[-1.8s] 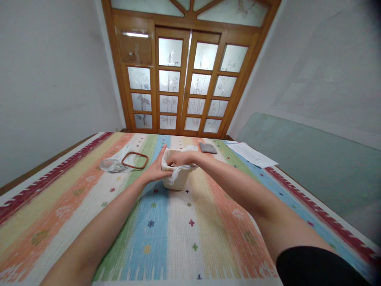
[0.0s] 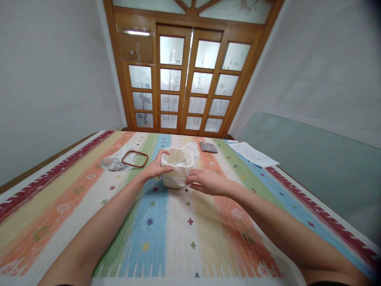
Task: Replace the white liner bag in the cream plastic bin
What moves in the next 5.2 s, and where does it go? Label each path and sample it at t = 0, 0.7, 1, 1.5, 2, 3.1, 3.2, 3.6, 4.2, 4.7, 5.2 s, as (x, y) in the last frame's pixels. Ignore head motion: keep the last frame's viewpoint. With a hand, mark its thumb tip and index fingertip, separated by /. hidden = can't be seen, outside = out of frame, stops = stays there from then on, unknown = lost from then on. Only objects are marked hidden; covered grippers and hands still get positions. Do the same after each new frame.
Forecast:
white plastic liner bag: (179, 161) (189, 172) (189, 172) (186, 173) (186, 177) (185, 182) (186, 183) (185, 186) (188, 186) (191, 191) (194, 181)
cream plastic bin: (176, 173) (183, 175) (184, 175) (184, 176) (184, 177) (184, 178) (184, 178) (184, 179) (184, 178) (185, 177) (188, 174)
left hand: (173, 169)/(169, 156) (181, 163)/(176, 153) (174, 157)/(176, 156) (172, 155)/(176, 152) (172, 156)/(175, 152) (176, 159)/(180, 153) (176, 158)/(180, 154) (175, 156)/(178, 164) (177, 159)/(181, 158) (178, 159)/(181, 158) (186, 167)/(184, 151)
right hand: (192, 187)/(187, 188) (184, 155)/(184, 158) (184, 167)/(181, 169) (182, 173)/(177, 174) unknown

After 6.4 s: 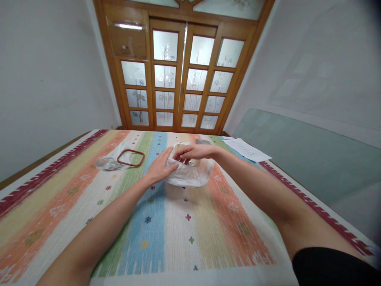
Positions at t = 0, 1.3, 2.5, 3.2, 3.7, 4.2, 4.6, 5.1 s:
white plastic liner bag: (190, 169) (184, 161) (163, 152) (160, 156) stops
cream plastic bin: (185, 166) (183, 163) (161, 156) stops
brown bin rim ring: (131, 158) (131, 158) (148, 133) (159, 143) (157, 143) (157, 142) (157, 141) (158, 136)
crumpled white plastic bag: (110, 163) (110, 163) (110, 163) (110, 163) (117, 156) (126, 163) (126, 170) (126, 170)
right hand: (180, 160)/(174, 162) (184, 164)/(185, 157) (165, 158)/(172, 140) (165, 154)/(165, 146) (164, 152)/(165, 151) (164, 151)/(166, 150) (165, 148)/(167, 149) (172, 139)/(173, 136)

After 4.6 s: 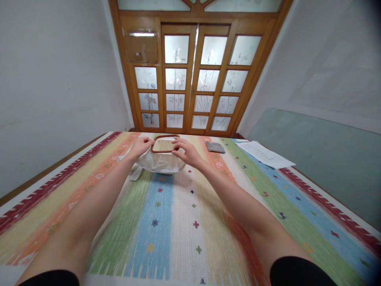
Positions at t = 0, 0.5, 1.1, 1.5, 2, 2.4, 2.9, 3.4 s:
brown bin rim ring: (166, 144) (166, 139) (165, 143) (164, 143) (163, 133) (176, 131) (171, 148) (164, 141)
left hand: (155, 141)/(153, 145) (155, 141)/(153, 145) (156, 143)/(154, 148) (155, 144)/(154, 148) (151, 134)/(149, 140) (166, 138)/(162, 141) (162, 137)/(162, 143) (151, 137)/(155, 141)
right hand: (173, 151)/(175, 152) (180, 142)/(181, 139) (176, 147)/(179, 152) (175, 147)/(179, 153) (179, 144)/(181, 149) (184, 134)/(181, 140) (175, 137)/(174, 140) (179, 141)/(179, 136)

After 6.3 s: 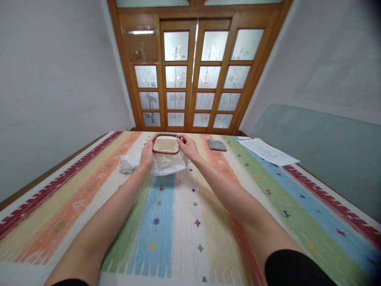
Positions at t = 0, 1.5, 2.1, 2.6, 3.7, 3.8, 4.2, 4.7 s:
right hand: (178, 139)/(176, 138) (181, 132)/(176, 132) (183, 134)/(181, 135) (184, 137)/(181, 137) (177, 137)/(178, 134) stops

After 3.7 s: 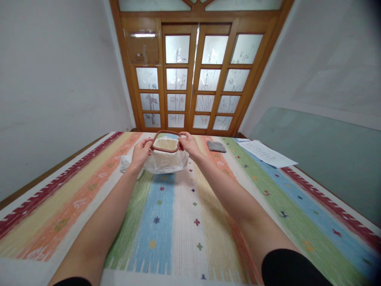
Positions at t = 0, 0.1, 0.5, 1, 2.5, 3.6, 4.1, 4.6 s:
left hand: (153, 142)/(155, 141) (154, 143)/(155, 142) (152, 142)/(153, 140) (151, 139)/(154, 138) (154, 145)/(158, 141) (154, 147)/(159, 145) (161, 151)/(157, 143) (165, 161)/(158, 151)
right hand: (178, 138)/(178, 135) (178, 139)/(177, 137) (179, 136)/(180, 136) (179, 137)/(175, 136) (179, 143)/(175, 141) (177, 142)/(176, 140) (182, 144)/(178, 145) (210, 154)/(210, 153)

